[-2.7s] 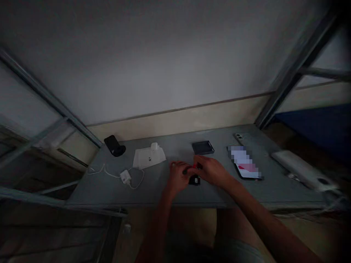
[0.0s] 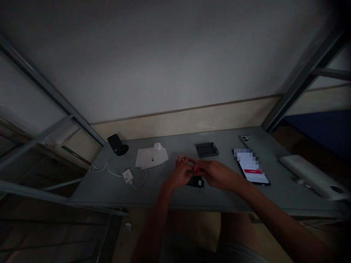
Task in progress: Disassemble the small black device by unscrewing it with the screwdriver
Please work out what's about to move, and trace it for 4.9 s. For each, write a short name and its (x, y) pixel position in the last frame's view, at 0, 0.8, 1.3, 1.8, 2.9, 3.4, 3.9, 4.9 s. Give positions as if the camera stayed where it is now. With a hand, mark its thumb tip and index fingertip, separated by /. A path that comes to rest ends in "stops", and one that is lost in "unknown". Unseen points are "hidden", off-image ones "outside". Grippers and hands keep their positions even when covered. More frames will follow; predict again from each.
red-handled screwdriver: (196, 169) (199, 169) (199, 167) (208, 168) (215, 149) (212, 158) hidden hidden
small black device body: (196, 181) (196, 181) (196, 180) (194, 180) (194, 175) (194, 175) (190, 174) hidden
dark gray device casing: (207, 150) (207, 150) (207, 150) (207, 150) (210, 157) (208, 160) (204, 174) (198, 166)
left hand: (195, 172)/(198, 174) (199, 175)/(199, 173) (201, 175)/(199, 171) (195, 191)/(196, 173) (193, 184)/(191, 166) (195, 185)/(190, 164) (194, 186)/(187, 161) (153, 161)/(156, 161)
right hand: (199, 172)/(195, 173) (199, 171)/(198, 172) (198, 171)/(197, 172) (207, 166)/(204, 168) (210, 150)/(209, 148) (209, 162)/(203, 156) (209, 182)/(198, 171) (199, 162)/(196, 165)

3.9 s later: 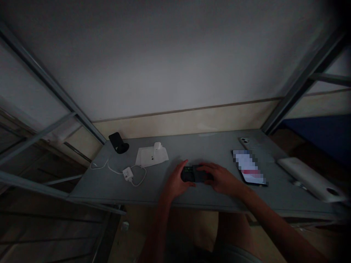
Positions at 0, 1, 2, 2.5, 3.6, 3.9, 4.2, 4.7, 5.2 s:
red-handled screwdriver: hidden hidden (209, 148) (198, 150) (192, 149) stops
dark gray device casing: (203, 174) (197, 166) (200, 164) (199, 164) stops
left hand: (193, 186)/(186, 160) (153, 160)/(155, 161) (187, 159)/(188, 162) (190, 162)/(191, 166) (189, 160)/(193, 160) (190, 160)/(192, 160) (190, 160)/(193, 160) (191, 163)/(192, 161) (191, 157)/(189, 155)
right hand: (208, 182)/(197, 171) (198, 162)/(195, 165) (209, 146)/(200, 145) (201, 146)/(196, 153) (191, 153)/(183, 143) (191, 153)/(183, 143) (191, 153)/(184, 145) (191, 153)/(184, 149) (192, 153)/(182, 147)

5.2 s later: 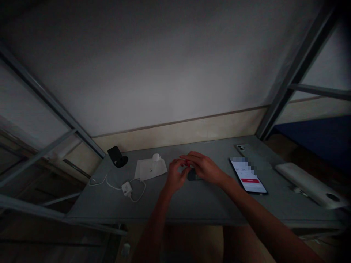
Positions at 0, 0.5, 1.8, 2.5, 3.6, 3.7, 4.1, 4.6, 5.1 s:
red-handled screwdriver: (188, 162) (189, 162) (188, 162) (212, 162) (207, 171) (205, 171) (203, 171) (210, 165) (212, 163)
left hand: (189, 168)/(188, 166) (190, 166)/(192, 166) (186, 170)/(188, 166) (152, 171)/(151, 173) (192, 181)/(195, 182) (193, 181)/(196, 183) (195, 177)/(198, 178) (200, 173)/(201, 170) (200, 170)/(201, 169)
right hand: (189, 164)/(179, 158) (188, 164)/(183, 164) (189, 164)/(183, 162) (214, 161)/(210, 157) (205, 173)/(203, 170) (204, 173)/(202, 170) (204, 171)/(201, 170) (213, 165)/(210, 162) (216, 163)/(216, 159)

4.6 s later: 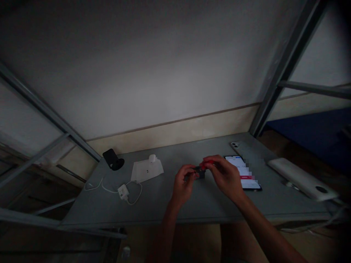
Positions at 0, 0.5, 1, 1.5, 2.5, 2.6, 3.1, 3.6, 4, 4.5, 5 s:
red-handled screwdriver: (204, 165) (206, 163) (203, 160) (202, 159) (202, 158) (201, 159) (203, 155) (202, 157) (204, 158) (206, 158) hidden
left hand: (195, 173)/(196, 170) (196, 169)/(196, 169) (200, 170)/(202, 168) (199, 169)/(204, 170) (201, 169)/(204, 164) (202, 167)/(202, 162) (202, 164)/(205, 165) (203, 166)/(206, 165) (202, 166)/(205, 170) (170, 160)/(173, 158) (150, 172)/(150, 173)
right hand: (207, 165)/(204, 162) (210, 162)/(210, 159) (202, 159)/(198, 154) (202, 160)/(197, 155) (201, 161)/(197, 156) (202, 161)/(196, 155) (199, 158)/(201, 160) (198, 160)/(199, 159) (204, 160)/(202, 160) (207, 157)/(206, 156) (200, 172)/(197, 166)

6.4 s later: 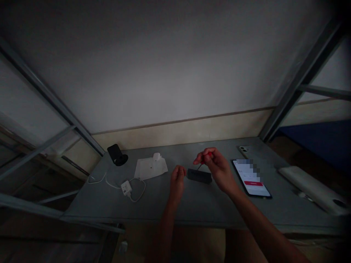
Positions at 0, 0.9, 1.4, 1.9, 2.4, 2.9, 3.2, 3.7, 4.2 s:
red-handled screwdriver: (204, 160) (199, 158) (196, 158) (194, 159) (192, 162) (191, 162) stops
left hand: (181, 167)/(184, 175) (187, 166)/(189, 173) (188, 165)/(191, 171) (188, 167)/(193, 170) (187, 169)/(193, 169) (189, 170)/(193, 169) (189, 172)/(192, 170) stops
right hand: (207, 155)/(204, 157) (199, 156)/(198, 157) (195, 160)/(193, 155) (194, 161)/(189, 156) (193, 164)/(189, 158) (192, 164)/(187, 159) (191, 161)/(184, 162) (190, 162)/(181, 159) (189, 163)/(185, 161)

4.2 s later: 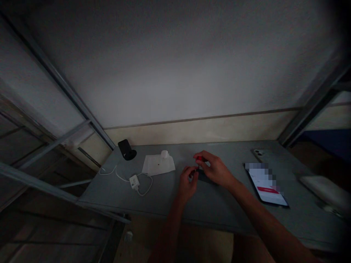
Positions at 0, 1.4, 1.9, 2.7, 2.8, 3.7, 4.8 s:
red-handled screwdriver: (199, 159) (233, 173) (234, 179) (231, 177) (229, 177) (230, 169) (222, 165)
dark gray device casing: (204, 176) (208, 175) (208, 175) (208, 175) (208, 175) (215, 178) (214, 177)
tiny dark screw: (159, 164) hidden hidden (220, 181) (219, 181) hidden hidden
left hand: (198, 172)/(199, 169) (157, 164)/(158, 164) (162, 164)/(163, 167) (214, 181)/(216, 184) (213, 181)/(215, 184) (217, 177)/(220, 179) (214, 172)/(218, 172)
right hand: (198, 162)/(194, 160) (239, 170)/(236, 164) (243, 173)/(240, 168) (238, 177)/(236, 174) (235, 177)/(232, 174) (232, 173)/(227, 161) (222, 167)/(213, 161)

